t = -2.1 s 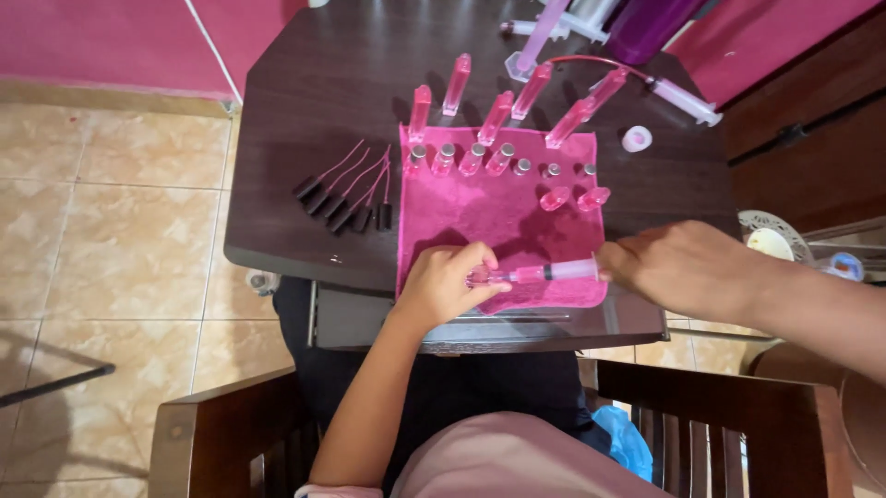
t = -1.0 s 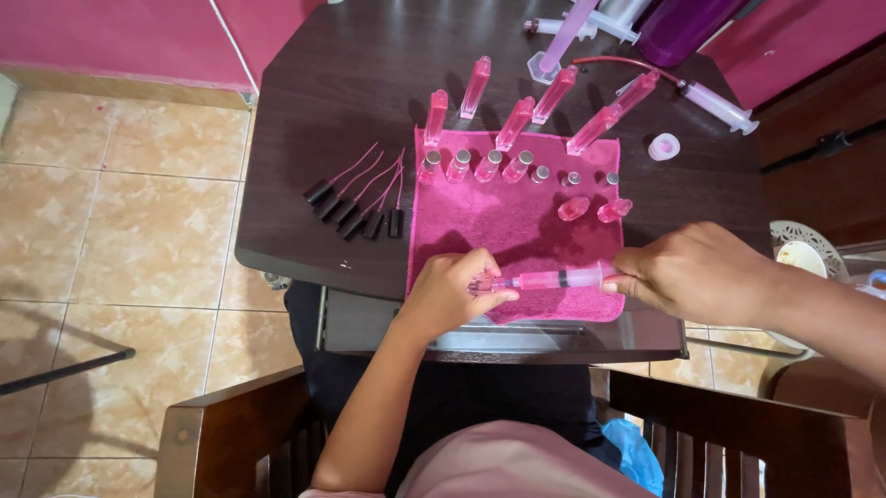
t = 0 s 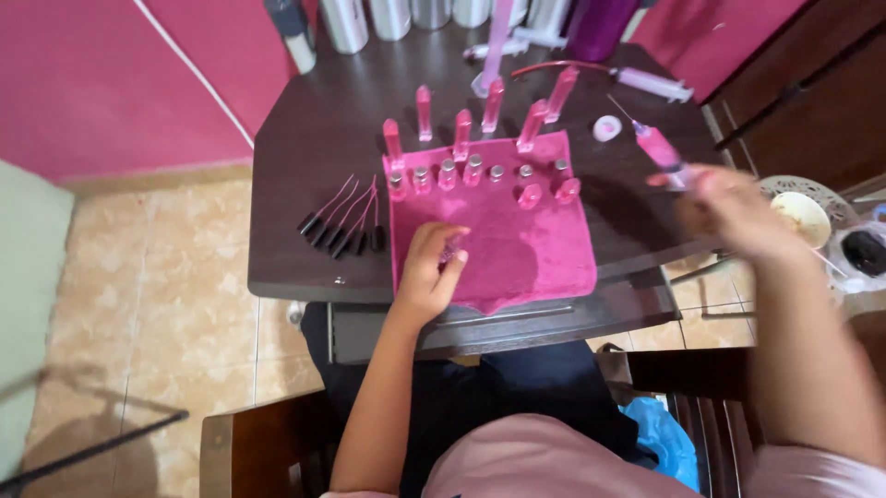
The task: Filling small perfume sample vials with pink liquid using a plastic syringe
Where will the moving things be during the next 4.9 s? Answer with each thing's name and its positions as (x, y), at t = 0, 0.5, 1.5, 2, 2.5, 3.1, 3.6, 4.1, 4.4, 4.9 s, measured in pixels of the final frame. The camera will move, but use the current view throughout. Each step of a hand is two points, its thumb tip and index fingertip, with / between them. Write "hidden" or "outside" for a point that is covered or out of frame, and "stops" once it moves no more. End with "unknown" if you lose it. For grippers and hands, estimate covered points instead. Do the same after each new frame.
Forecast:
plastic syringe with needle: (666, 158) (578, 192) (791, 293) (607, 217) (550, 213) (550, 214) (551, 211) (546, 215) stops
small faceted glass perfume vial: (450, 250) (463, 249) (462, 253) (462, 255) stops
left hand: (462, 252)/(466, 231) (476, 257)/(473, 236) (471, 262)/(465, 229) (472, 263)/(468, 237) (472, 268)/(465, 240) stops
right hand: (698, 179)/(655, 184) (558, 223)/(552, 209) (767, 301)/(764, 273) (715, 198)/(633, 238) (628, 179)/(567, 224) (625, 179)/(573, 221) (617, 174)/(571, 217) (610, 182)/(567, 218) (606, 180)/(566, 219) (592, 184)/(560, 222)

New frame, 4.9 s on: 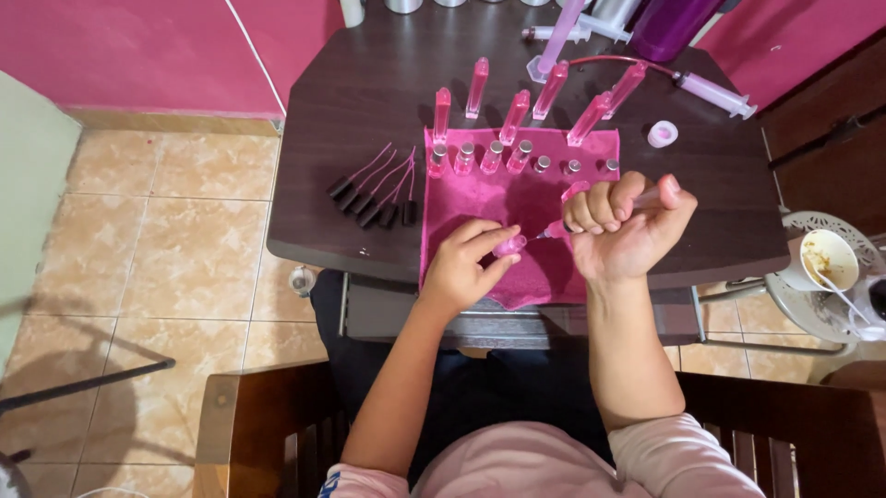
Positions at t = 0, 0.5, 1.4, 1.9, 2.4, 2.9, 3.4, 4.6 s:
plastic syringe with needle: (606, 213) (587, 224) (602, 211) (605, 204) (743, 237) (776, 253) (737, 241) (606, 210)
left hand: (517, 258)/(520, 232) (515, 254)/(521, 231) (516, 255)/(522, 233) (518, 256)/(522, 233) (516, 238)/(525, 219) (512, 251)/(518, 232) (509, 248)/(507, 234) (517, 246)/(514, 230)
right hand: (671, 184)/(625, 221) (650, 199)/(578, 223) (670, 172)/(616, 202) (662, 169)/(603, 191) (844, 240)/(809, 240) (880, 267)/(876, 254) (841, 260)/(810, 247) (664, 178)/(632, 199)

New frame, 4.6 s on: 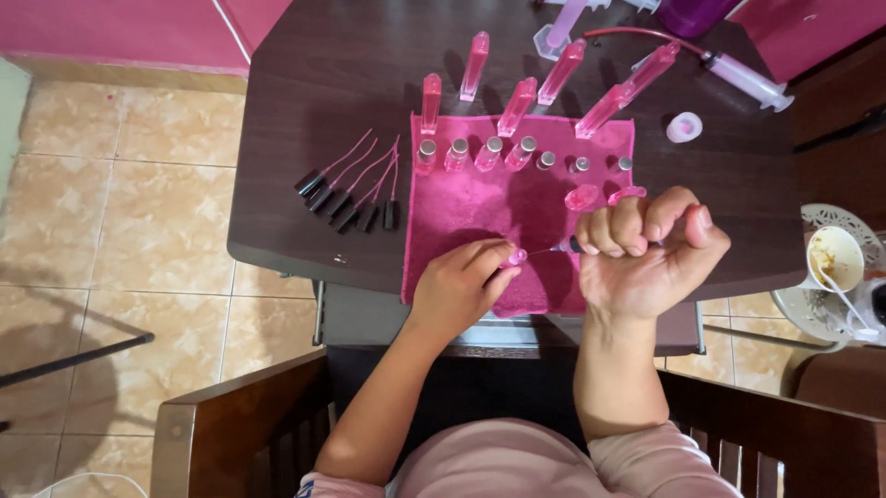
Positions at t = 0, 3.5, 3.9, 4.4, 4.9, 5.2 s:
plastic syringe with needle: (623, 235) (665, 251) stops
left hand: (518, 266)/(516, 248) (539, 378)/(519, 315) (482, 339)/(462, 272) (496, 332)/(466, 277) (495, 331)/(466, 274) (484, 325)/(461, 273)
right hand: (700, 217)/(659, 238) (601, 306)/(656, 260) (542, 350)/(580, 293) (541, 339)/(583, 290) (536, 331)/(548, 277) (534, 326)/(561, 274)

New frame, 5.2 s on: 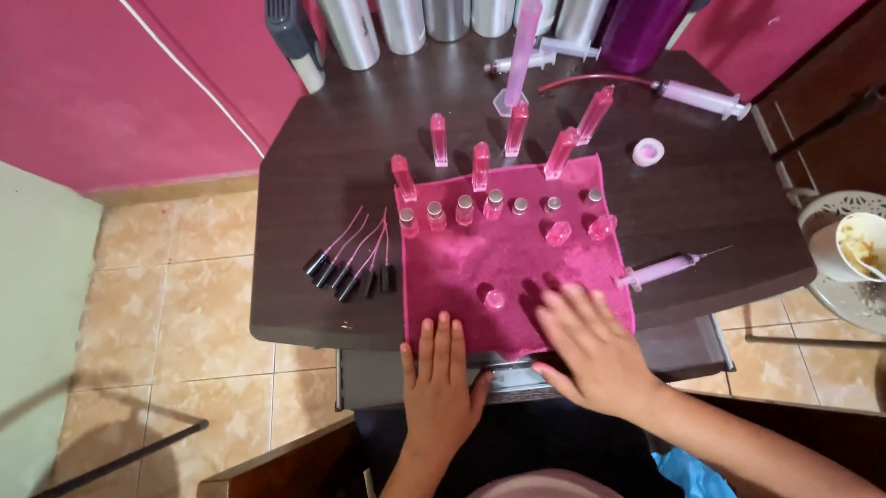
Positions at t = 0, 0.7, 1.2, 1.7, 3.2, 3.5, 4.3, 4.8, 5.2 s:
plastic syringe with needle: (660, 270) (660, 270) (660, 270) (654, 281) (646, 38) (617, 52) (582, 85) (582, 83) (566, 66)
small faceted glass perfume vial: (494, 299) (494, 299) (494, 299) (490, 308) (534, 171) (533, 171) (540, 169) (539, 172) (524, 168)
left hand: (489, 370)/(456, 324) (491, 369)/(458, 321) (485, 363)/(445, 327) (498, 322)/(491, 293) (552, 166)/(525, 146) (552, 167)/(525, 150) (561, 165)/(531, 147) (563, 166)/(533, 150) (541, 165)/(515, 148)
right hand: (533, 365)/(544, 310) (534, 373)/(527, 318) (533, 371)/(527, 321) (639, 300)/(632, 268) outside outside outside/(580, 16) outside outside

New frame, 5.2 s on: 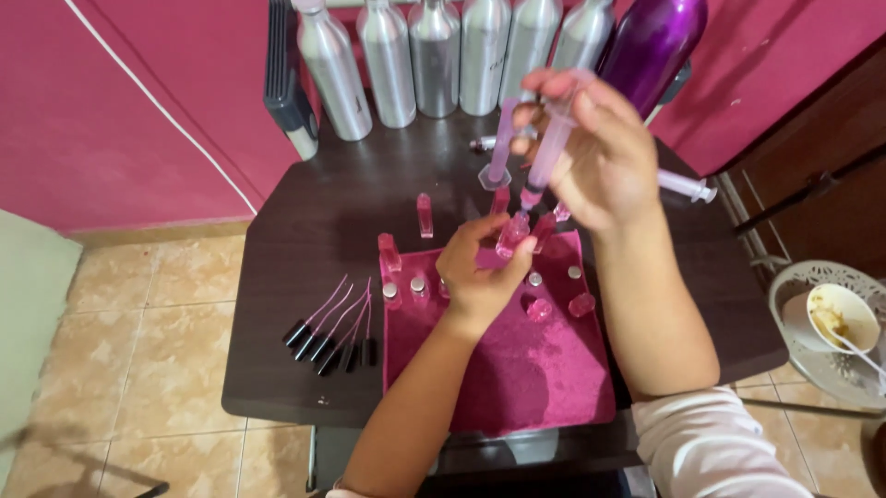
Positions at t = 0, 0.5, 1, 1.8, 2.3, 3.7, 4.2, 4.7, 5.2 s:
plastic syringe with needle: (551, 147) (553, 157) (563, 147) (559, 139) (537, 158) (530, 161) (549, 144) (554, 150) (554, 168)
small faceted glass perfume vial: (512, 235) (509, 237) (527, 240) (502, 232) (496, 243) (491, 239) (497, 236) (512, 242) (504, 241)
left hand: (528, 236)/(504, 218) (520, 241)/(501, 218) (514, 234)/(549, 228) (487, 229)/(508, 196) (480, 241)/(501, 208) (478, 238)/(498, 212) (483, 234)/(510, 207) (498, 235)/(521, 215) (492, 237)/(511, 216)
right hand: (576, 100)/(544, 91) (585, 101)/(566, 99) (589, 79)/(554, 75) (755, 65)/(595, 1) (682, 430)/(590, 417) (857, 94)/(830, 95) (609, 98)/(581, 46) (587, 98)/(550, 100) (859, 92)/(743, 162)

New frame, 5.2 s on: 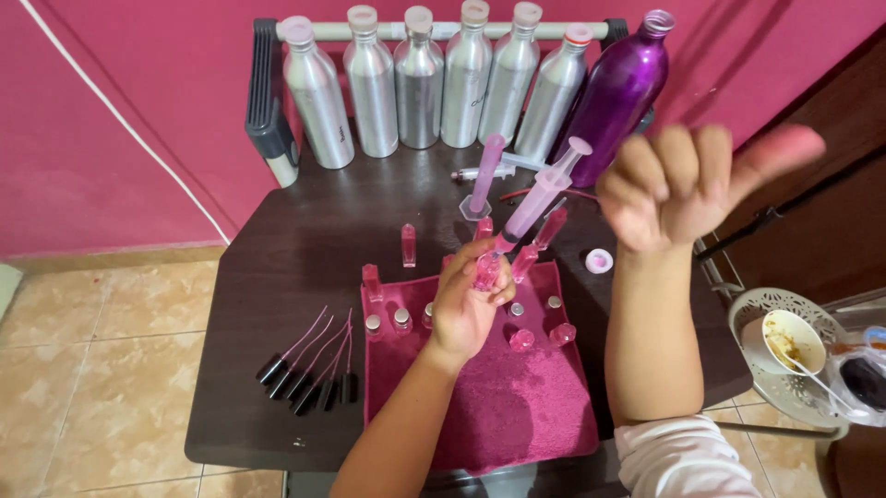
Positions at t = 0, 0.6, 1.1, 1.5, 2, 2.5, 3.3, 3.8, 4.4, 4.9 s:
plastic syringe with needle: (536, 202) (520, 200) (520, 195) (519, 196) (516, 197) (528, 193) (533, 182) (545, 190) (551, 193) (553, 191)
small faceted glass perfume vial: (487, 271) (480, 269) (479, 267) (478, 268) (477, 269) (477, 267) (504, 269) (514, 272) stops
left hand: (476, 267)/(495, 247) (464, 264)/(486, 236) (463, 263)/(485, 234) (461, 263)/(483, 235) (460, 262)/(482, 233) (465, 264)/(487, 240) (488, 266)/(514, 243) (498, 270)/(525, 244) stops
right hand: (808, 145)/(713, 203) (805, 291)/(693, 319) (683, 222)/(673, 291) (663, 237)/(632, 296) (633, 243)/(577, 246) (676, 111)/(646, 146) (569, 120)/(537, 131) (582, 128)/(550, 127) (590, 124)/(549, 113) (594, 123)/(552, 108)

